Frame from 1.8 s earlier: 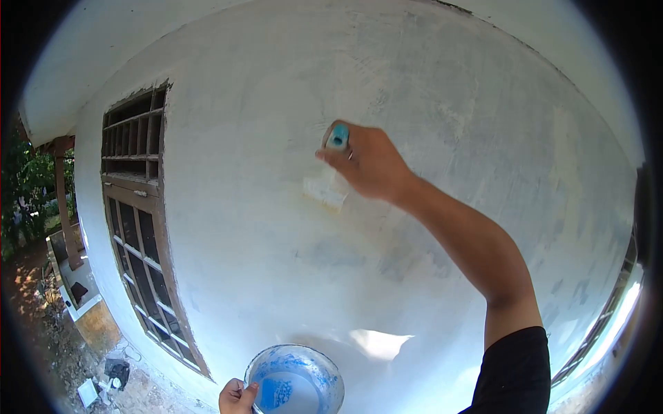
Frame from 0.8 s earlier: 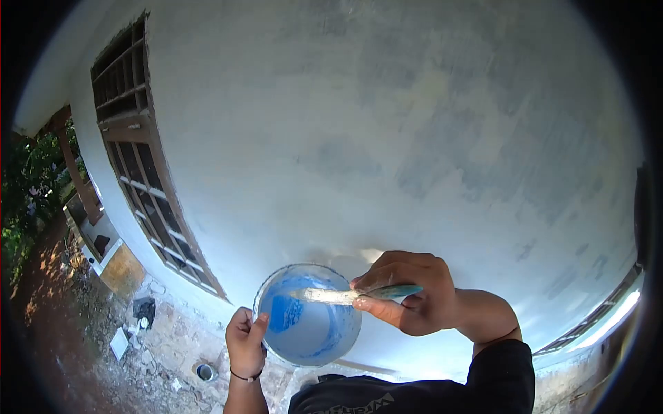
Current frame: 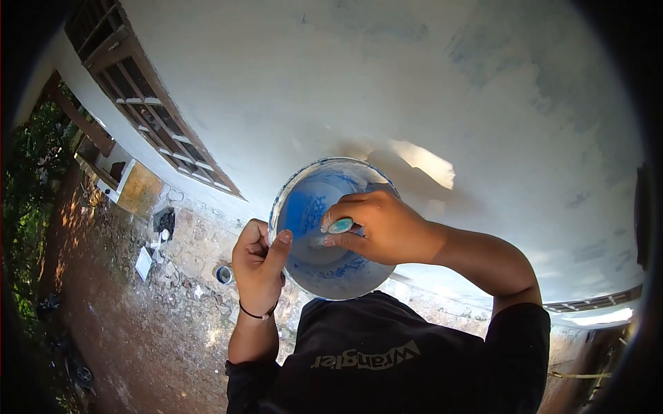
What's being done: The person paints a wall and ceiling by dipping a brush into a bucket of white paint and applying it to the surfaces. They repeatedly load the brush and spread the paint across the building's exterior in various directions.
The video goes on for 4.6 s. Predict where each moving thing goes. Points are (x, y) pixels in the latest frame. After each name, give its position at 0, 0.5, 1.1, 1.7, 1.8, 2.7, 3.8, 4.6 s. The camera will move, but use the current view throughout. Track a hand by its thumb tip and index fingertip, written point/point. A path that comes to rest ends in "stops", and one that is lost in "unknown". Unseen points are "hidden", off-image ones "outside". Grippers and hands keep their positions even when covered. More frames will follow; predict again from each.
paint brush with teal handle tip: (331, 232) (349, 215) (336, 196) hidden hidden hidden hidden hidden
blue paint-stained bucket: (334, 229) (339, 219) (329, 205) (290, 105) (282, 76) (270, 27) (299, 22) (270, 53)
left hand: (286, 228)/(271, 245) (294, 218)/(276, 237) (290, 203)/(275, 225) (198, 66)/(181, 98) (181, 41)/(167, 74) (172, 26)/(158, 50) (169, 33)/(174, 51) (155, 90)/(180, 93)
right hand: (331, 246)/(326, 226) (351, 223)/(352, 207) (342, 201)/(346, 192) unknown

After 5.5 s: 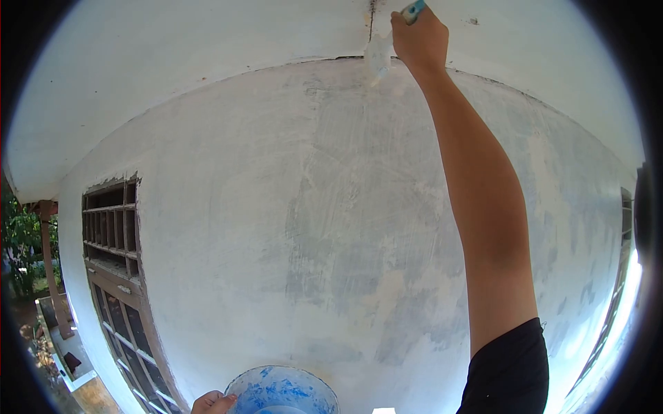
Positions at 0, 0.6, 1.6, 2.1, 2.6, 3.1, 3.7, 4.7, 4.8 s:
paint brush with teal handle tip: (387, 43) (251, 69) outside outside outside outside (319, 388) (251, 123) (269, 177)
blue paint-stained bucket: (281, 394) (287, 410) outside outside outside outside outside outside outside
left hand: (228, 394)/(228, 406) (235, 413)/outside outside outside outside outside outside outside outside
right hand: (394, 16)/(407, 17) (253, 85)/(256, 80) outside outside outside outside (331, 363)/(331, 360) (244, 130)/(244, 112) (247, 218)/(240, 207)

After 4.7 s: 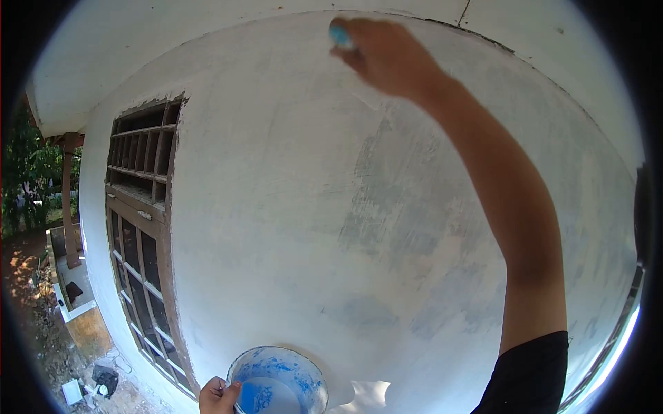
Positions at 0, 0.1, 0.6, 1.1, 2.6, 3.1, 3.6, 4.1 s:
paint brush with teal handle tip: (343, 48) (349, 106) (327, 344) outside (340, 364) (419, 33) (404, 5) (356, 139)
blue paint-stained bucket: (277, 384) (279, 387) outside outside outside (282, 385) (275, 373) (298, 379)
left hand: (232, 381)/(234, 390) (238, 387)/(238, 396) outside outside (250, 408)/outside (232, 384)/(237, 393) (232, 383)/(233, 395) (255, 396)/(258, 402)
right hand: (334, 52)/(337, 35) (314, 144)/(309, 130) (322, 356)/(323, 342) outside (356, 346)/(355, 343) outside outside (339, 202)/(349, 183)

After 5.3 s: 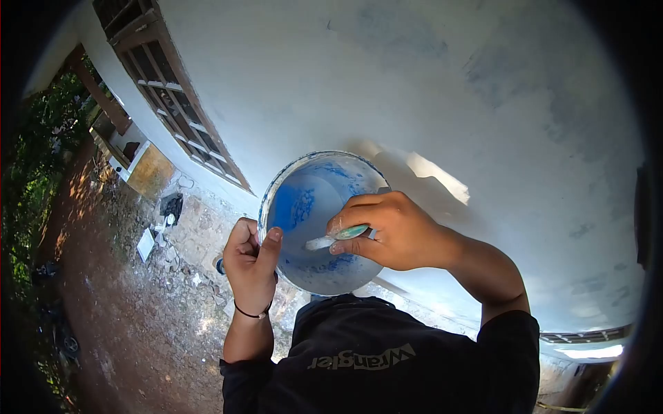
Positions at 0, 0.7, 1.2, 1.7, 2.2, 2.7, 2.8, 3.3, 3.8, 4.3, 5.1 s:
paint brush with teal handle tip: (334, 238) (381, 228) (363, 187) (288, 14) hidden (240, 15) (224, 51) hidden hidden (216, 61) (311, 189)
blue paint-stained bucket: (324, 223) (369, 227) (334, 200) (239, 152) (238, 149) (243, 169) (246, 178) (256, 185) (265, 188) (280, 196) (303, 188)
left hand: (277, 227)/(262, 245) (325, 231)/(309, 253) (278, 199)/(267, 223) (187, 157)/(186, 179) (198, 153)/(193, 175) (206, 174)/(201, 192) (210, 183)/(205, 197) (215, 188)/(210, 207) (228, 191)/(220, 208) (239, 196)/(231, 212) (255, 186)/(243, 205)
right hand: (339, 251)/(333, 236) (387, 237)/(387, 223) (373, 190)/(376, 178) outside unknown

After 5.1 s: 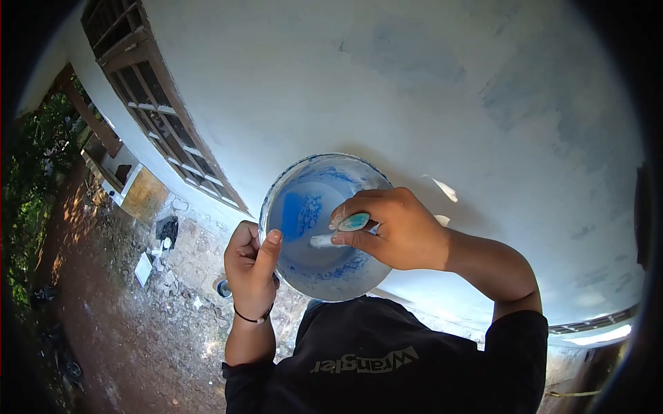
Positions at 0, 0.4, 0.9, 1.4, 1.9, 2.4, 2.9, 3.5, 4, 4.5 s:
paint brush with teal handle tip: (338, 231) (334, 232) (330, 238) (323, 260) (313, 257) (318, 238) (317, 234) (316, 215) hidden hidden
blue paint-stained bucket: (327, 228) (332, 229) (328, 237) (314, 239) (309, 241) (309, 238) (313, 234) (300, 223) (247, 198) (251, 202)
left hand: (275, 229)/(263, 249) (283, 232)/(270, 251) (280, 236)/(263, 256) (269, 241)/(254, 260) (269, 246)/(257, 260) (272, 240)/(262, 256) (278, 237)/(266, 255) (257, 222)/(244, 244) (209, 204)/(204, 226) (220, 215)/(219, 228)
right hand: (339, 241)/(338, 220) (335, 242)/(334, 225) (329, 248)/(331, 232) (328, 272)/(331, 258) (317, 267)/(318, 257) (324, 250)/(325, 236) (318, 243)/(327, 232) (317, 196)/(330, 190) unknown

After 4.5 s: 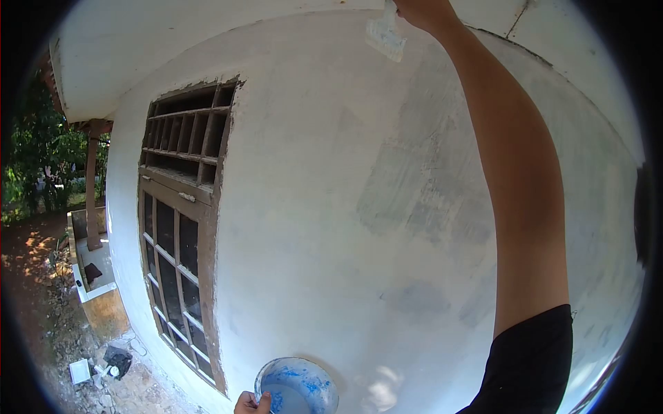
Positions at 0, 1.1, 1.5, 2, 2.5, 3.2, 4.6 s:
paint brush with teal handle tip: (387, 23) (356, 146) (368, 119) (297, 334) (371, 389) outside (298, 297)
blue paint-stained bucket: (296, 390) (316, 413) outside outside outside outside outside
left hand: (265, 395)/(262, 405) outside outside outside outside outside outside
right hand: outside (348, 113)/(357, 106) (335, 146)/(336, 132) (302, 337)/(298, 329) (376, 384)/(375, 374) outside/(357, 413) (280, 330)/(274, 321)

